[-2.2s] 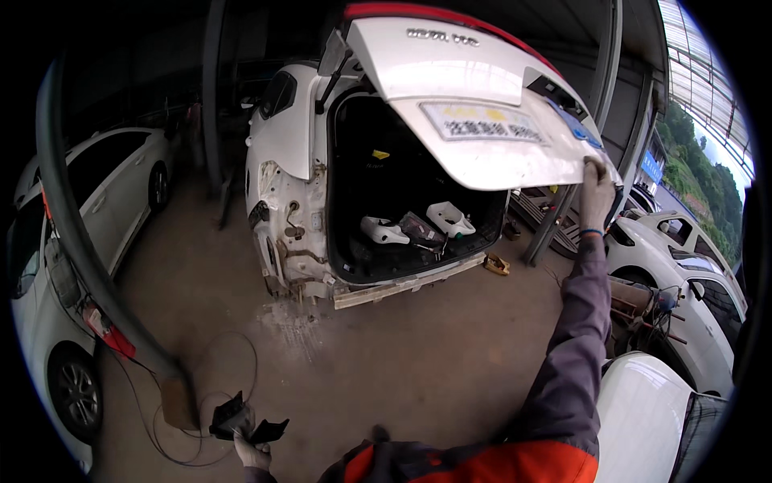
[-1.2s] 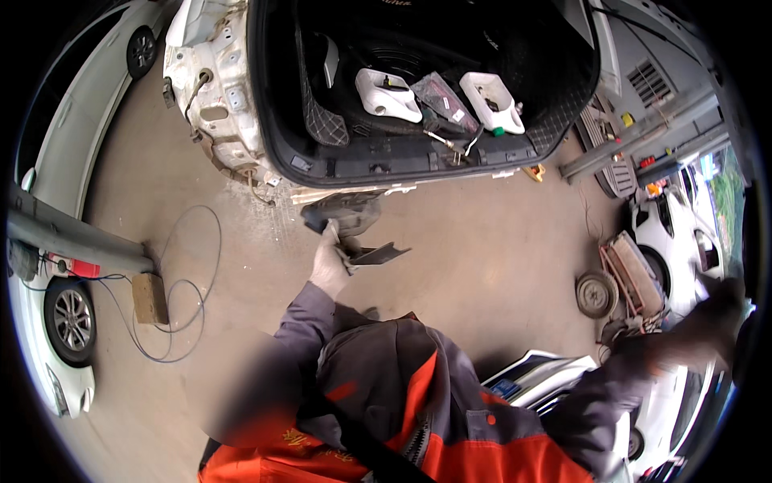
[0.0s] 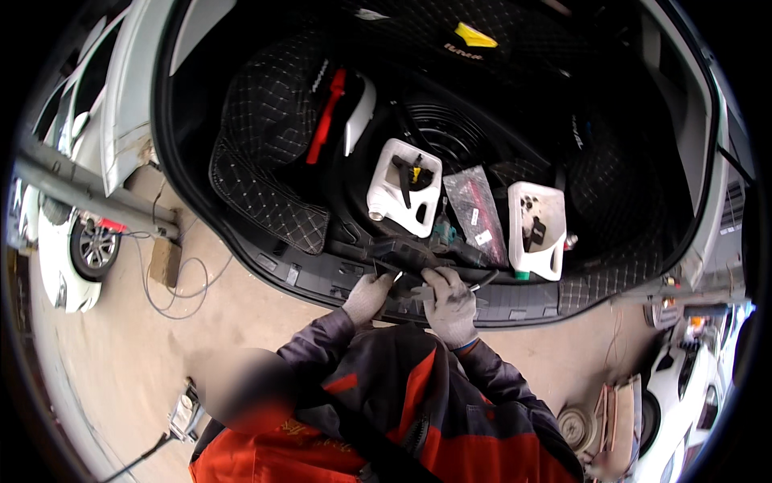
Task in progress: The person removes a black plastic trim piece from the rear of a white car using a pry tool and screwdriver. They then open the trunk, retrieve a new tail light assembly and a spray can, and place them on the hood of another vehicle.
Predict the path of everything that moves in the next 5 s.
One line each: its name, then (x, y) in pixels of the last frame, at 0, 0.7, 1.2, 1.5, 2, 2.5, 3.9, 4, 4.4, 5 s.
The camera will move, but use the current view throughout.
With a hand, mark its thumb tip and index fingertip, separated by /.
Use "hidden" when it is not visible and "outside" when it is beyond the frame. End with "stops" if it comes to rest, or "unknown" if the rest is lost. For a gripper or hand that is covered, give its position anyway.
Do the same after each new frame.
black plastic trim pieces: (405, 263) (401, 262) (401, 262) (385, 267) (357, 289) (395, 279) (322, 278) (322, 281) (330, 282) (344, 285)
flat metal pry bar: hidden hidden hidden hidden hidden hidden (310, 244) (310, 245) (315, 249) (337, 247)
left hand: (389, 275)/(390, 296) (387, 290)/(390, 306) (378, 288)/(394, 284) (371, 290)/(381, 292) (352, 300)/(363, 297) (384, 288)/(393, 281) (318, 287)/(319, 289) (318, 287)/(320, 289) (326, 291)/(327, 294) (336, 293)/(337, 295)
right hand: (425, 294)/(429, 272) (424, 271)/(433, 246) (423, 269)/(429, 265) (403, 275)/(415, 270) (379, 287)/(386, 278) (404, 215)/(386, 222) (522, 276)/(513, 283) (522, 276)/(513, 283) (525, 276)/(517, 284) (535, 285)/(526, 289)

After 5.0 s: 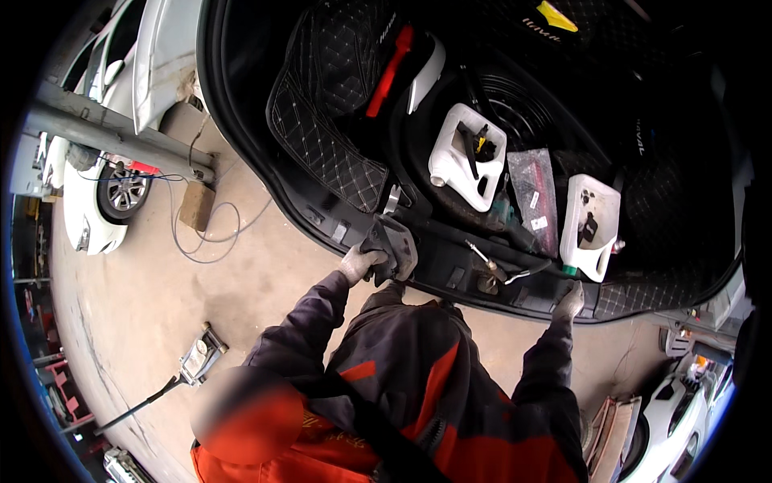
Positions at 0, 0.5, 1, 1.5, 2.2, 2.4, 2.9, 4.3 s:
black plastic trim pieces: (392, 249) (366, 326) (286, 371) (245, 382) (241, 344) (247, 346) (281, 321) (472, 278)
flat metal pry bar: (390, 208) (364, 293) (269, 350) (229, 374) (230, 323) (239, 327) (276, 291) (472, 229)
black-handled metal hand tool: (526, 272) (526, 272) (526, 272) (526, 272) (526, 272) (526, 272) (526, 272) (593, 233)
left hand: (382, 257)/(383, 258) (355, 337)/(358, 333) (281, 377)/(286, 381) (243, 388)/(247, 390) (236, 348)/(238, 352) (242, 350)/(242, 353) (274, 324)/(274, 329) (465, 288)/(462, 287)
right hand: (578, 279)/(568, 281) (491, 345)/(481, 347) (439, 417)/(434, 422) (379, 376)/(382, 380) (375, 412)/(373, 413) (373, 420)/(371, 421) (419, 401)/(416, 401) (575, 237)/(588, 241)

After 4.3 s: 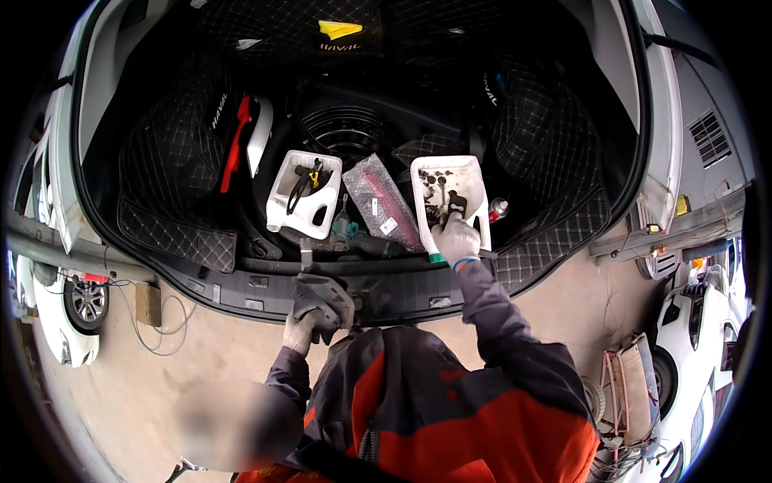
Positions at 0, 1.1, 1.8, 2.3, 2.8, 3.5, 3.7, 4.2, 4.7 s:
black plastic trim pieces: (323, 303) (280, 236) hidden hidden hidden hidden hidden hidden hidden
white cut-open jug holding wiper arm and parts: (304, 193) (304, 193) (314, 191) (302, 195) (442, 287) outside outside stops
flat metal pry bar: (306, 260) (258, 195) hidden hidden (350, 159) (440, 397) (455, 403) (384, 367) (294, 284)
left hand: (316, 313)/(318, 314) (275, 253)/(275, 246) (293, 172)/(283, 175) (289, 181)/(268, 176) (322, 183)/(324, 193) (426, 398)/(420, 405) (439, 402)/(434, 410) (370, 354)/(389, 377) (305, 300)/(303, 316)
right hand: (437, 225)/(456, 223) (431, 208)/(445, 198) (326, 210)/(324, 200) (316, 213)/(313, 204) (434, 316)/(440, 312) outside outside outside (423, 331)/(430, 320)

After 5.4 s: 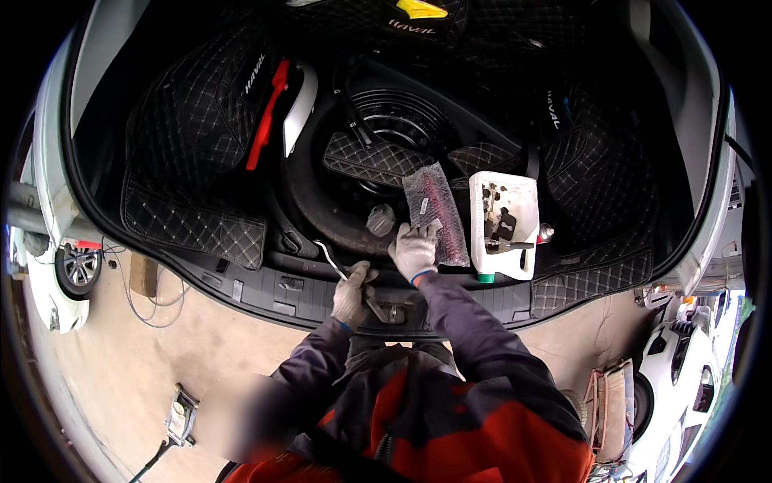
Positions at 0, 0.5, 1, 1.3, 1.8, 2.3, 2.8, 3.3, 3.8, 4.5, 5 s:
white cut-open jug with green cap: (503, 225) (503, 225) (502, 220) (541, 265) outside outside outside stops
teal cordless impact driver: (410, 242) (333, 276) (316, 302) (362, 285) (475, 396) outside outside outside outside outside outside
flat metal pry bar: (344, 275) (322, 308) (311, 346) (333, 328) (424, 401) outside outside outside outside outside outside
black-handled metal hand tool: (514, 245) (514, 245) (509, 240) (547, 304) outside outside outside outside stops
left hand: (362, 268)/(366, 266) (327, 289)/(338, 284) (316, 321)/(321, 304) (357, 307)/(367, 286) (462, 407)/(463, 400) outside outside outside outside outside outside
right hand: (395, 242)/(406, 233) (374, 273)/(381, 253) (464, 253)/(480, 249) (482, 313)/(501, 313) outside outside outside outside outside outside outside

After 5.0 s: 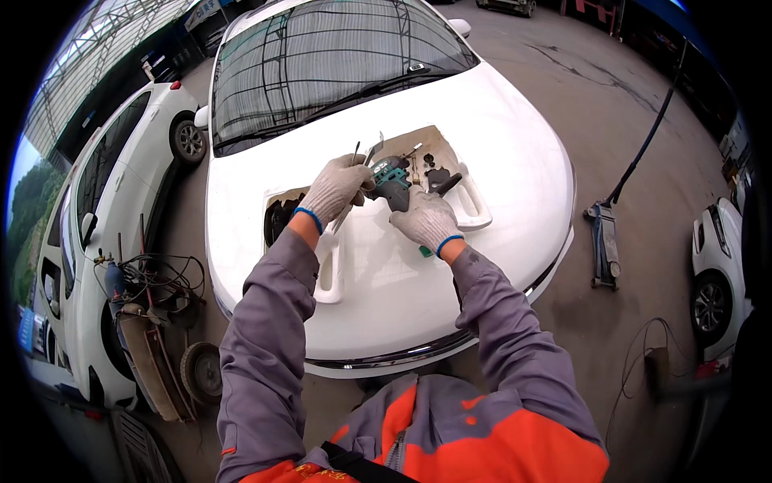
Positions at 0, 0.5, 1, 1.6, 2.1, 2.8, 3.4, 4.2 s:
teal cordless impact driver: (392, 181) (416, 182) (413, 199) stops
left hand: (367, 172)/(368, 167) (414, 160)/(404, 159) (426, 150)/(421, 149) (462, 137)/(460, 112) outside outside outside outside
right hand: (399, 215)/(418, 203) (411, 202)/(428, 190) (468, 277)/(490, 258) outside outside outside outside outside

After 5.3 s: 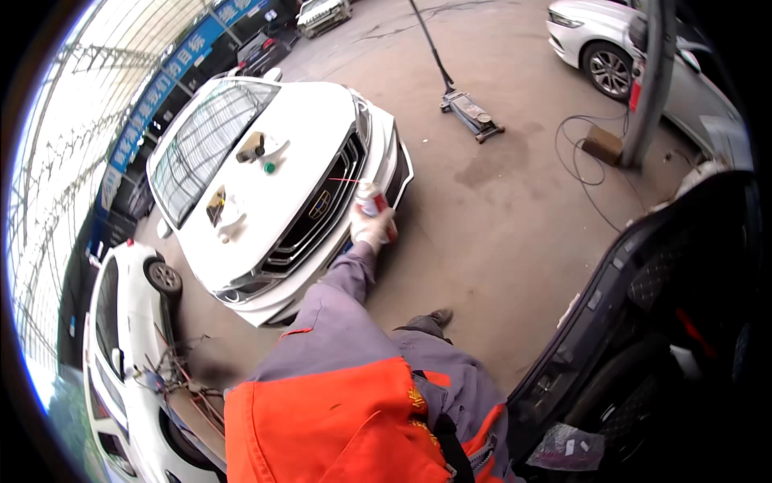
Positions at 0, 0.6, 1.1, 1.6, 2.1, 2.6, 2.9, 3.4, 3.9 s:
red spray can: (375, 210) (242, 186) (243, 189) hidden hidden hidden hidden hidden hidden
long black trim panel: outside outside outside outside outside (638, 473) (649, 468) hidden hidden
left hand: (394, 211)/(368, 200) (252, 182)/(233, 186) (249, 183)/(235, 188) (312, 169)/(299, 162) (444, 212)/(443, 197) (511, 265)/(522, 248) (542, 312)/(557, 304) (574, 358)/(586, 358) (606, 391)/(612, 391)
right hand: (576, 465)/(589, 478) (449, 326)/(475, 323) (452, 285)/(475, 281) (586, 412)/(599, 426) outside outside outside unknown

